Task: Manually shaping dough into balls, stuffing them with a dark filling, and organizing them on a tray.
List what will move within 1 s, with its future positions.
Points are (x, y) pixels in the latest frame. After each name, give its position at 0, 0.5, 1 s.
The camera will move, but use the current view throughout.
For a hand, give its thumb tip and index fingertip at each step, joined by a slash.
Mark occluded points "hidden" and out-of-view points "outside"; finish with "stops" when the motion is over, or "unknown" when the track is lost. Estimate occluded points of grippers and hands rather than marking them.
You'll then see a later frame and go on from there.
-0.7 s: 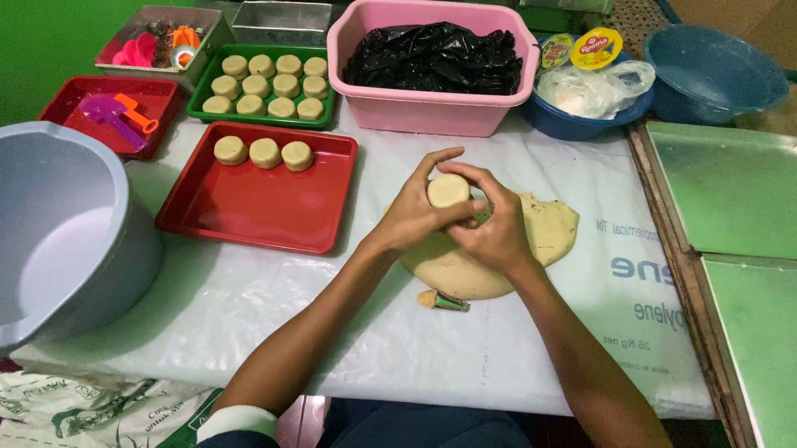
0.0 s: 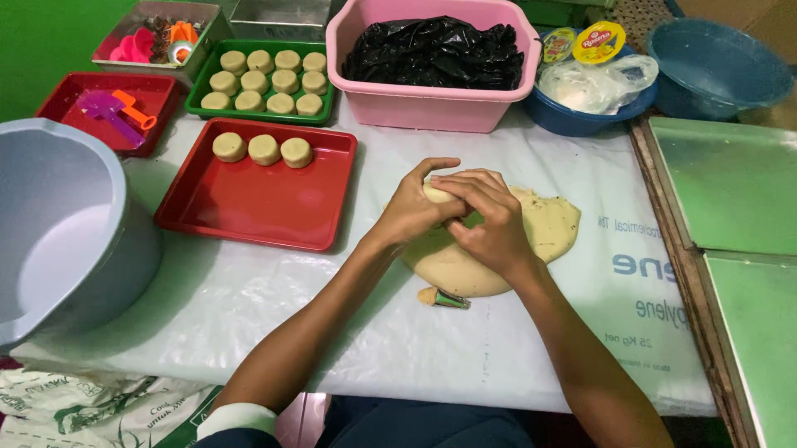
left hand: (466, 212)/(457, 164) (471, 216)/(454, 156) (452, 176)/(445, 153)
right hand: (442, 208)/(434, 188) (450, 205)/(439, 180) (430, 218)/(434, 180)

